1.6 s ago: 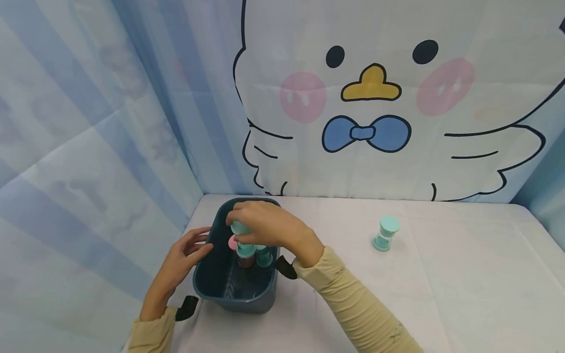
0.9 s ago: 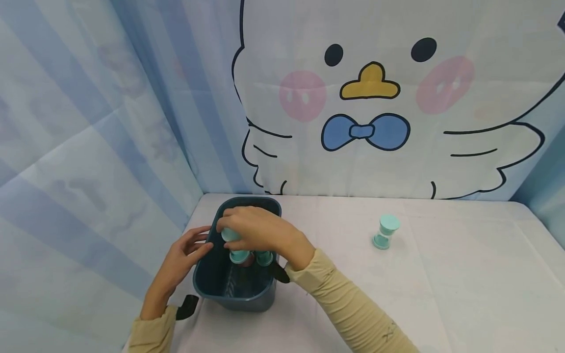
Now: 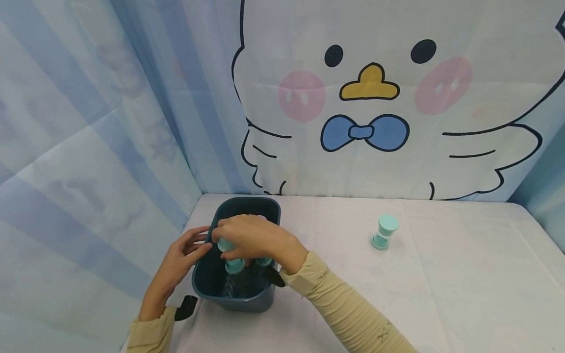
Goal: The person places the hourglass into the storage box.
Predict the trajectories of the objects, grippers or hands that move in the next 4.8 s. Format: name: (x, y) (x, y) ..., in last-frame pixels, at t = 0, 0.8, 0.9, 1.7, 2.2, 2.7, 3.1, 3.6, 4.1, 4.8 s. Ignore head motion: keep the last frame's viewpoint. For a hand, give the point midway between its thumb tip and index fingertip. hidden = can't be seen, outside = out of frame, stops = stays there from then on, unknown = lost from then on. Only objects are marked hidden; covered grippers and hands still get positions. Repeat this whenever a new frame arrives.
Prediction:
mint green hourglass: (230, 257) (230, 264) (230, 265) (230, 274) stops
right hand: (221, 251) (222, 260) (221, 260) (221, 270) (225, 271) (223, 267) (229, 261) (239, 254) (259, 244) (286, 238)

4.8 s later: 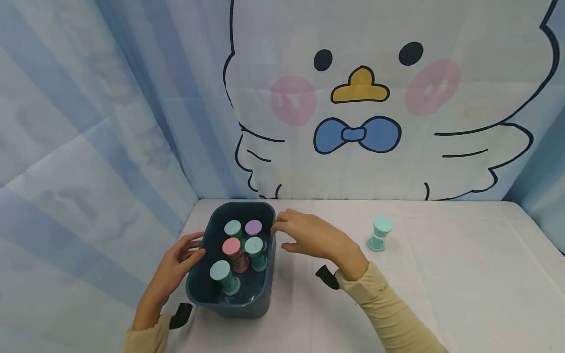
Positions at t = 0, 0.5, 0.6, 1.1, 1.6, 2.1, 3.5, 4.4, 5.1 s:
mint green hourglass: (380, 234) (380, 234) (380, 234) (380, 234) (380, 234) hidden (378, 236) (365, 234) (336, 232)
right hand: (280, 242) (302, 239) (305, 238) (318, 236) (330, 232) (344, 230) (372, 232) (361, 227) (335, 225)

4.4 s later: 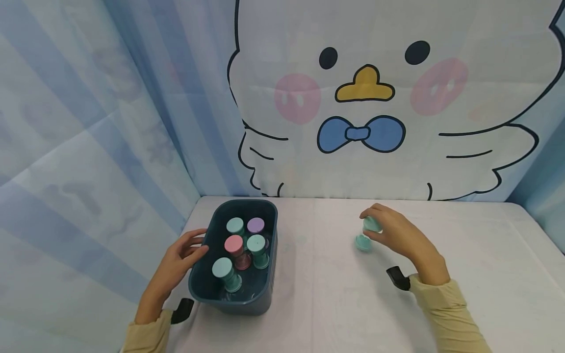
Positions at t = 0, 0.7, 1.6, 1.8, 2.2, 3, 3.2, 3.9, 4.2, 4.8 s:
mint green hourglass: (368, 233) (341, 231) (301, 235) (294, 237) (284, 239) (270, 241) (265, 242) (248, 251) (248, 257) (245, 271)
right hand: (364, 227) (338, 224) (298, 229) (291, 230) (280, 233) (264, 234) (258, 235) (241, 244) (240, 250) (238, 265)

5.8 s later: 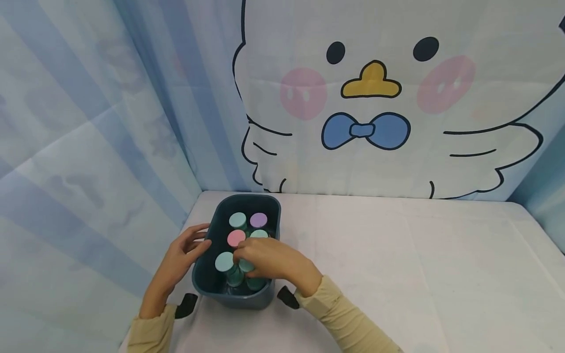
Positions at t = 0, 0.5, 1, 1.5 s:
right hand: (245, 271) (245, 272) (251, 260) (267, 241)

